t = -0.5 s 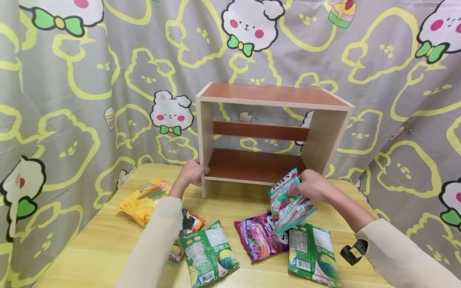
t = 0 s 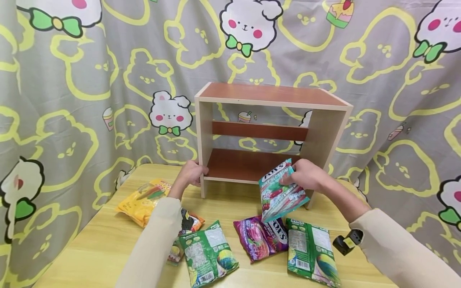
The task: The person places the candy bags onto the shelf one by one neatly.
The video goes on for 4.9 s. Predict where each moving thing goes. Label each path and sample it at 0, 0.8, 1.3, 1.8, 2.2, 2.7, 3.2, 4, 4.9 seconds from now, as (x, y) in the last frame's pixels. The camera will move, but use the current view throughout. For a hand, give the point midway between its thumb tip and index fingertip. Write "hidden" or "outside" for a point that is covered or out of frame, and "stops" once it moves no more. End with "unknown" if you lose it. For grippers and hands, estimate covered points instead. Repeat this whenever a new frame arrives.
teal Fox's mint candy bag: (281, 193) (279, 164) (276, 139) (274, 113) (274, 99) (274, 102) (273, 97) (273, 96) (272, 94)
right hand: (286, 183) (286, 154) (282, 126) (284, 98) (287, 84) (289, 90) (286, 82) (292, 92) (293, 95)

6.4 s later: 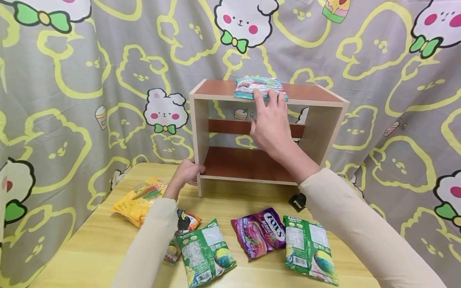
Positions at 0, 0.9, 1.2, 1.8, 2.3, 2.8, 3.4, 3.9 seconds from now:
teal Fox's mint candy bag: (259, 88) (232, 86) (224, 86) (218, 86) stops
right hand: (254, 103) (227, 105) (215, 105) (211, 103) (216, 102) (225, 97) (236, 121) (248, 145)

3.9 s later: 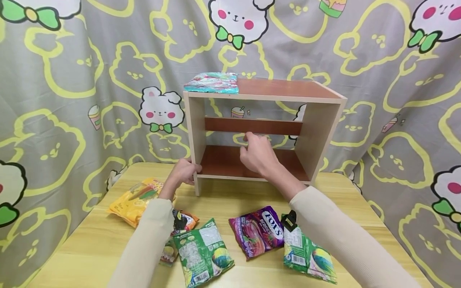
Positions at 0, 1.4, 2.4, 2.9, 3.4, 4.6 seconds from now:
green Fox's candy bag: (307, 248) (307, 248) (309, 242) (306, 232) stops
right hand: (244, 143) (283, 208) (291, 224) (292, 218) (291, 217) (294, 225)

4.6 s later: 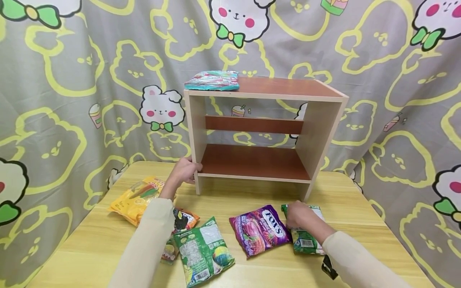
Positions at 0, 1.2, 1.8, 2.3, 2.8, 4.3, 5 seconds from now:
green Fox's candy bag: (307, 230) (305, 226) (305, 218) (316, 219) (324, 222) (323, 227) (323, 226)
right hand: (295, 224) (299, 214) (307, 207) (323, 204) (329, 211) (335, 224) (331, 224)

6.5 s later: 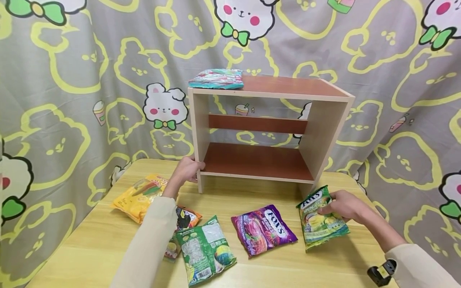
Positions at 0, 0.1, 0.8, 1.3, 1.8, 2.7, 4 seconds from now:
green Fox's candy bag: (322, 218) (321, 218) (311, 208) (296, 193) (293, 168) (286, 123) (284, 87)
right hand: (322, 212) (321, 212) (312, 202) (300, 187) (300, 162) (294, 109) (296, 73)

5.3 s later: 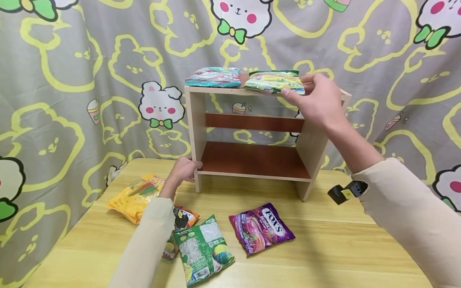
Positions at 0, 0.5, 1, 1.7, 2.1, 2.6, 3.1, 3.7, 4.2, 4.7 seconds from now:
green Fox's candy bag: (274, 82) (274, 82) (270, 80) (266, 78) stops
right hand: (294, 83) (291, 83) (271, 96) (267, 97) (267, 95) (267, 94) (265, 96) (277, 91) (266, 139) (262, 185)

